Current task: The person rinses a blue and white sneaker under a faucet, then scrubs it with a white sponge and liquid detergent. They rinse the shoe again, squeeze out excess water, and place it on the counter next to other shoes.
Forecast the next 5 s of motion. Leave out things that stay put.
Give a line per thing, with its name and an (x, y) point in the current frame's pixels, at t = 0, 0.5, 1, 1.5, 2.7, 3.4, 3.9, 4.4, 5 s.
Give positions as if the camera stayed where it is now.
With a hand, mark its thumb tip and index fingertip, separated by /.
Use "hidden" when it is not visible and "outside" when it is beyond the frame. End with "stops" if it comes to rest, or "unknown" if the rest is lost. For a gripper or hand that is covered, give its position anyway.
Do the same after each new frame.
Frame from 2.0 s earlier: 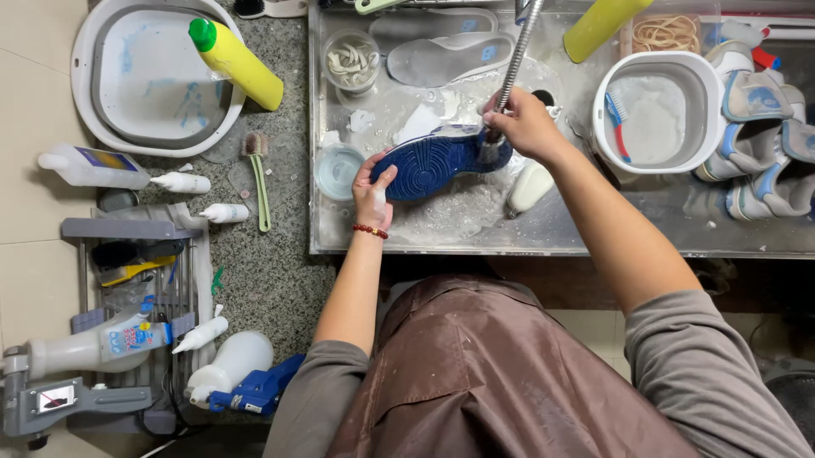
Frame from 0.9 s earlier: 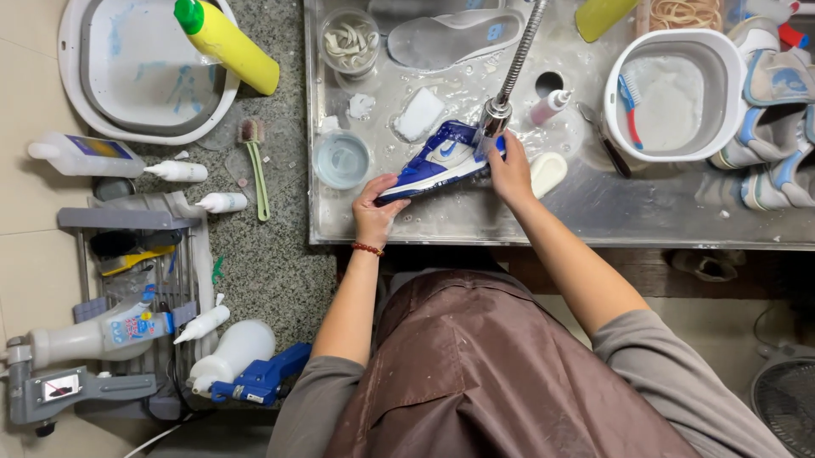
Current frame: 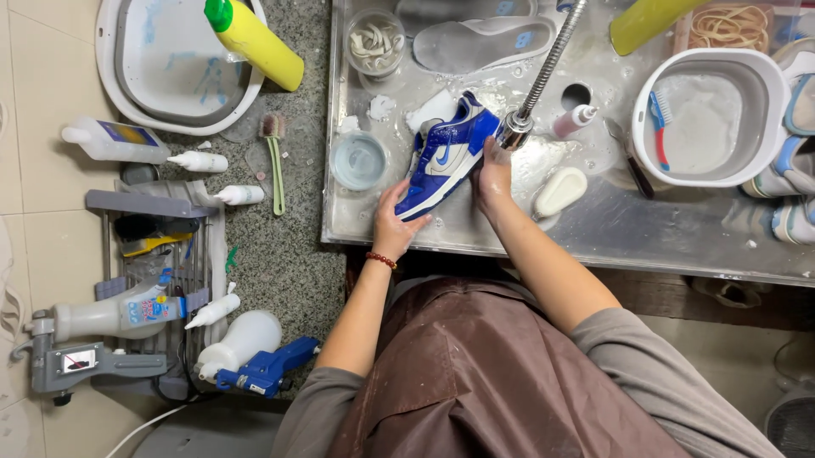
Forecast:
blue and white sneaker: (447, 158) (453, 164) (455, 173) (457, 173) (458, 181) (455, 185) (469, 189) (528, 190) (479, 181)
left hand: (430, 218)/(407, 179) (421, 229)/(419, 193) (416, 231)/(418, 198) (421, 232)/(415, 196) (433, 237)/(411, 187) (434, 243)/(409, 185) (433, 214)/(414, 178) (464, 152)/(461, 135) (434, 128)/(431, 122)
right hand: (490, 137)/(480, 134) (498, 149)/(495, 138) (511, 153)/(518, 119) (512, 140)/(522, 109) (539, 142)/(549, 113) (506, 142)/(509, 143) (542, 150)/(521, 154) (584, 201)/(592, 189) (526, 206)/(542, 184)

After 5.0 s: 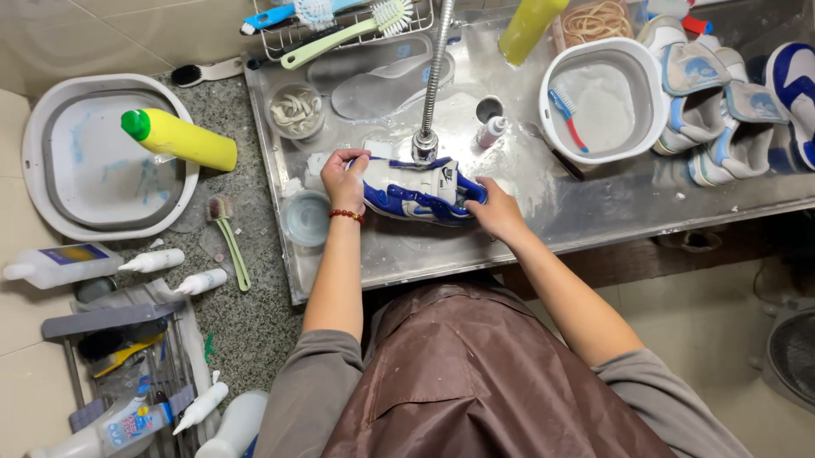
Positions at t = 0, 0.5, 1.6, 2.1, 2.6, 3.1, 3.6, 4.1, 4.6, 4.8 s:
blue and white sneaker: (422, 191) (405, 190) (400, 188) (377, 186) (356, 185) (366, 198) (395, 199) (453, 190) (490, 192) (494, 190)
flexible chrome faucet: (424, 145) (408, 144) (421, 153) stops
left hand: (367, 157)/(362, 152) (354, 164)/(350, 160) (369, 169)/(365, 168) (341, 182)/(324, 152) (309, 187)/(292, 171) (302, 184)/(297, 171) (323, 167)/(323, 172) (368, 183)/(382, 187) (432, 179)/(420, 170) (408, 170)/(418, 166)
right hand: (470, 200)/(479, 177) (412, 140)/(408, 102) (423, 158)/(415, 165) (424, 167)/(410, 161) (430, 170)/(424, 163) (436, 188)/(427, 176) (447, 169)/(437, 182) (519, 158)/(502, 168) (566, 155)/(544, 179) (572, 157)/(546, 185)

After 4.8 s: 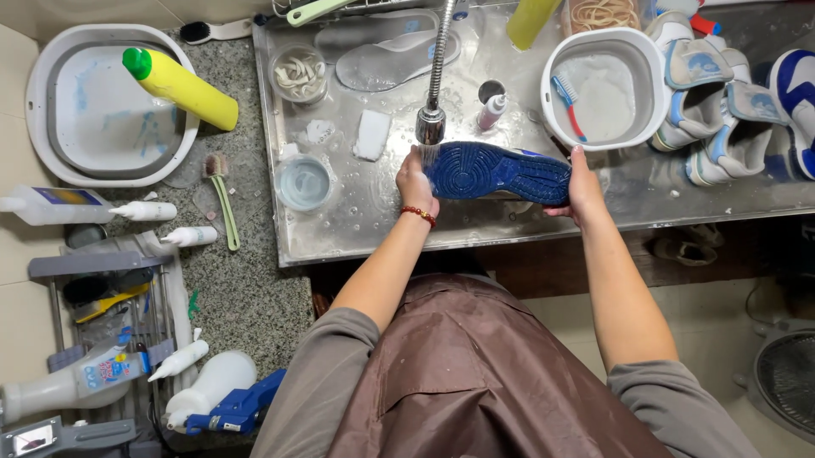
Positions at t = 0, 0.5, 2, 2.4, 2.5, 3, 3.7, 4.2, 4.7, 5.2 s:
blue and white sneaker: (498, 174) (494, 177) (451, 185) (421, 188) (418, 182) (417, 173) (435, 164) (441, 166) (446, 162) (454, 152)
flexible chrome faucet: (430, 125) (430, 125) (430, 125) (412, 120) (394, 105) (443, 113) (428, 110) (418, 100) (412, 100) (419, 100)
left hand: (413, 148)/(423, 145) (419, 158)/(417, 146) (375, 142)/(382, 147) (361, 135)/(367, 148) (353, 138)/(364, 140) (379, 131)/(381, 117) (382, 142)/(402, 114) (390, 149)/(404, 118) (397, 141)/(400, 116) (397, 124)/(402, 105)
right hand: (579, 145)/(551, 173) (555, 153)/(547, 195) (502, 165)/(517, 196) (397, 102)/(398, 94) (381, 81)/(384, 80) (424, 96)/(429, 97) (423, 90)/(422, 91) (414, 72)/(414, 73) (409, 72)/(410, 73) (416, 84)/(414, 69)

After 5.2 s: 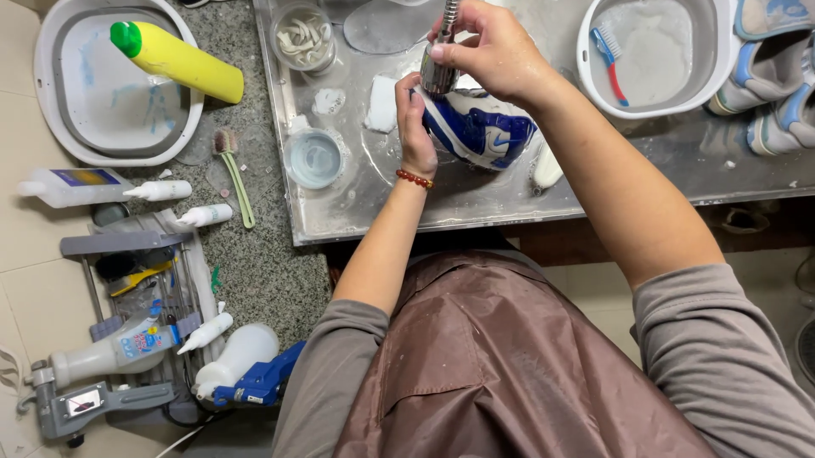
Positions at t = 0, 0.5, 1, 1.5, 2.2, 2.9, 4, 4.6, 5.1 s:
blue and white sneaker: (478, 129) (482, 130) (429, 185) (417, 182) (445, 183) (449, 180) (439, 155) (429, 154) (428, 153)
flexible chrome faucet: (439, 70) (470, 72) (451, 77) (451, 77) (451, 77) (420, 63) stops
white sponge: (381, 103) (381, 103) (381, 103) (409, 119) (446, 141) (475, 86) (540, 92) (484, 132) (465, 126)
left hand: (416, 97)/(422, 75) (470, 150)/(432, 102) (407, 213)/(388, 183) (398, 215)/(380, 190) (412, 210)/(406, 161) (430, 72)/(422, 48) (405, 203)/(390, 181) (405, 207)/(388, 175) (408, 206)/(396, 174)
right hand: (436, 53)/(434, 35) (478, 61)/(468, 37) (389, 118)/(398, 121) (392, 115)/(393, 99) (466, 115)/(438, 116) (459, 74)/(464, 61) (549, 94)/(528, 72) (482, 160)/(493, 148) (463, 161)/(467, 151)

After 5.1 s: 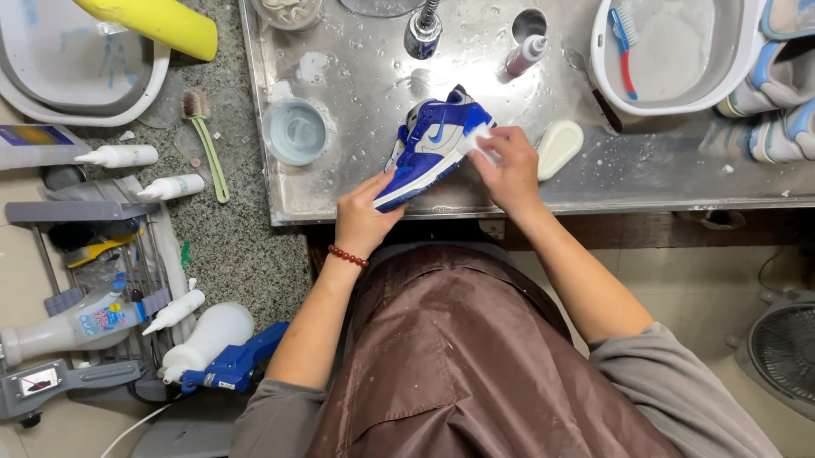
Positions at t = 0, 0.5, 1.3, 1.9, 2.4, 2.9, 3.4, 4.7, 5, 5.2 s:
blue and white sneaker: (432, 149) (430, 154) (435, 152) (437, 150) (437, 151) (439, 153) (430, 144) (528, 174) stops
white sponge: (479, 141) (503, 167) (488, 169) (453, 174) (451, 176) (484, 154) (539, 165) (655, 169) (655, 163) (660, 163)
yellow detergent bottle with green cap: outside outside outside outside outside outside outside (579, 68) (564, 62) (549, 53)
left hand: (403, 203)/(393, 167) (403, 208)/(393, 170) (409, 207)/(397, 170) (408, 206)/(398, 170) (404, 209)/(397, 171) (403, 212)/(398, 174) (378, 194)/(372, 161) (674, 95)/(699, 77) (689, 101)/(702, 90) (685, 99)/(696, 89)
right hand: (469, 159)/(474, 147) (538, 134)/(495, 124) (496, 142)/(498, 132) (452, 194)/(449, 172) (455, 187)/(460, 167) (475, 175)/(478, 155) (581, 132)/(535, 118) (707, 144)/(657, 126) (705, 131)/(654, 116) (710, 130)/(657, 115)

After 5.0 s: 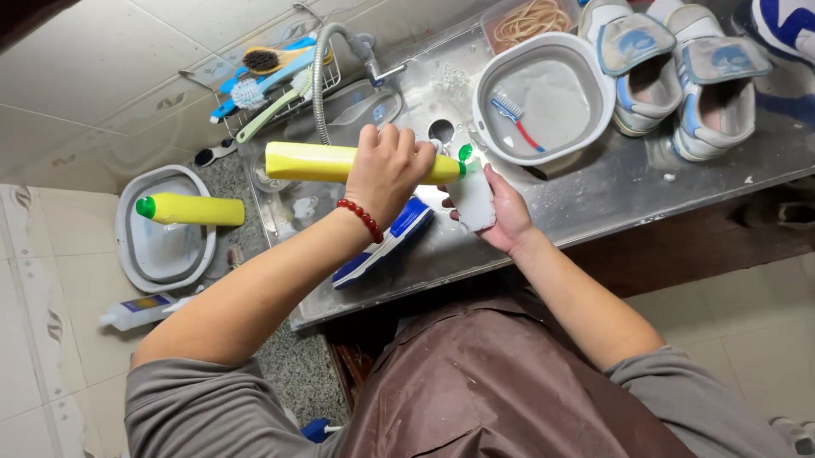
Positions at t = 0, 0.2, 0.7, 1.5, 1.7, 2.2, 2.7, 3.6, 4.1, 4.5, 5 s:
blue and white sneaker: (385, 242) (385, 242) (385, 242) (385, 242) (385, 242) (302, 268) (280, 249) (292, 242) (265, 244) (281, 240) (280, 239)
white sponge: (472, 197) (474, 196) (485, 200) (518, 236) (503, 229) (437, 246) (367, 265) (381, 245) (380, 235) (372, 247) (369, 247)
yellow detergent bottle with green cap: (363, 164) (364, 161) (371, 156) (432, 64) (438, 82) stops
left hand: (412, 159)/(412, 151) (416, 158)/(415, 151) (400, 156)/(405, 144) (437, 54)/(418, 42) (430, 84)/(406, 66) (348, 318)/(329, 273) (342, 295)/(329, 270) (350, 297)/(338, 268) (346, 282)/(329, 261) (359, 280)/(349, 257) (361, 279)/(353, 254)
right hand: (490, 164)/(451, 169) (490, 162)/(451, 167) (503, 163)/(466, 169) (538, 204)/(502, 204) (519, 197)/(486, 201) (440, 223)/(424, 228) (371, 271)/(368, 251) (375, 257)/(375, 241) (382, 237)/(381, 229) (369, 257)/(368, 240) (366, 262)/(365, 246)

